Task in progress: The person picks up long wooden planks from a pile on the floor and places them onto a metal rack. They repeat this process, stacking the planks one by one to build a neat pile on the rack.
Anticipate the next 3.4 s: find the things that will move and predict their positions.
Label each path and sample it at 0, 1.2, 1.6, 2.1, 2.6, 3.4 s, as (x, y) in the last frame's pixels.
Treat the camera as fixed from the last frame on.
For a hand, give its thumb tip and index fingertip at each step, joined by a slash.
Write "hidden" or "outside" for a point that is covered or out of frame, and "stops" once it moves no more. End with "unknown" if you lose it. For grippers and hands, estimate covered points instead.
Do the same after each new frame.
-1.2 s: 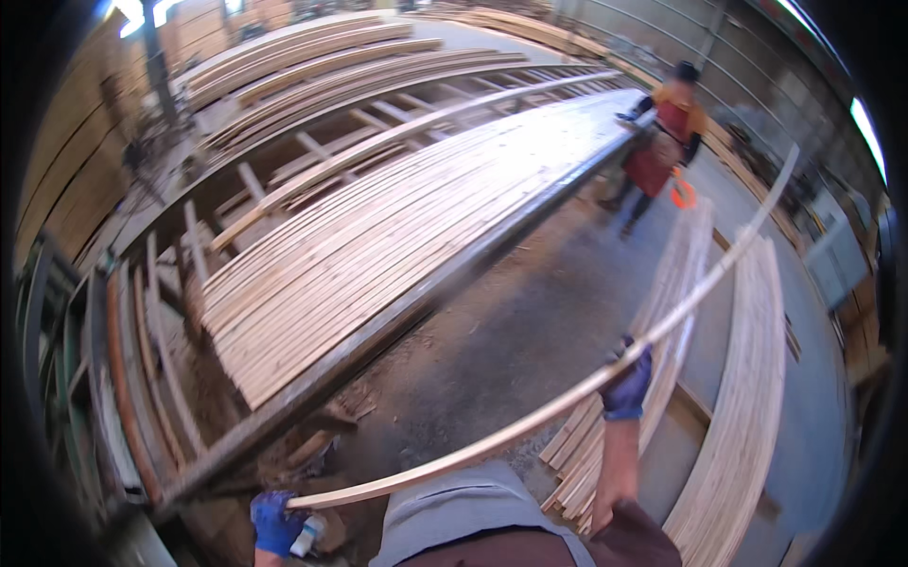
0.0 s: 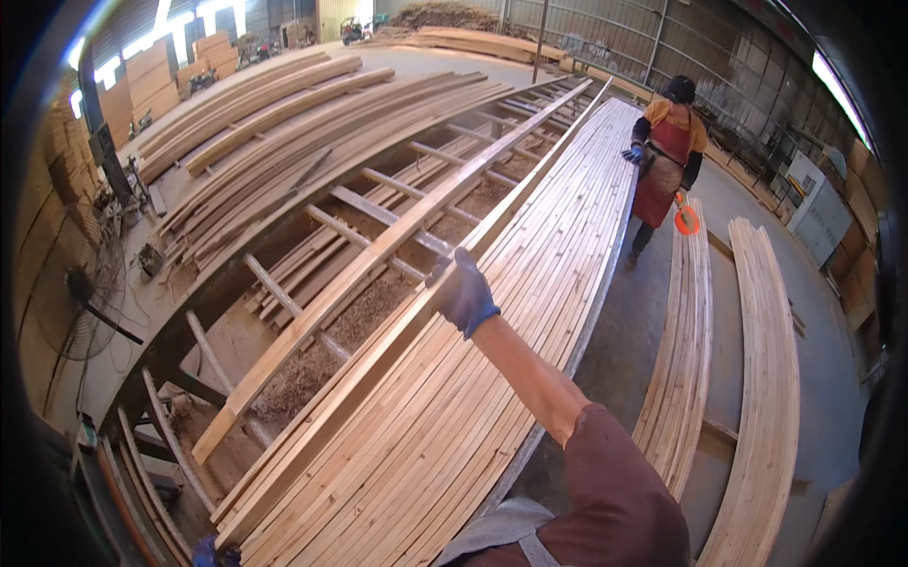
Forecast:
long thin wooden plank: (461, 255) (321, 351) (299, 383) (301, 399) (318, 399) (299, 406)
long thin wooden plank: (467, 261) (336, 374) (325, 401) (307, 405) (323, 405) (306, 413)
left hand: (230, 548)/(215, 530) (227, 470)/(216, 470) (234, 476)/(226, 479) (229, 487)/(226, 489) (227, 523)/(209, 513) outside
right hand: (459, 247)/(443, 255) (321, 392)/(327, 384) (332, 401)/(330, 391) (332, 383)/(334, 376) (316, 412)/(324, 411) (301, 393)/(302, 387)

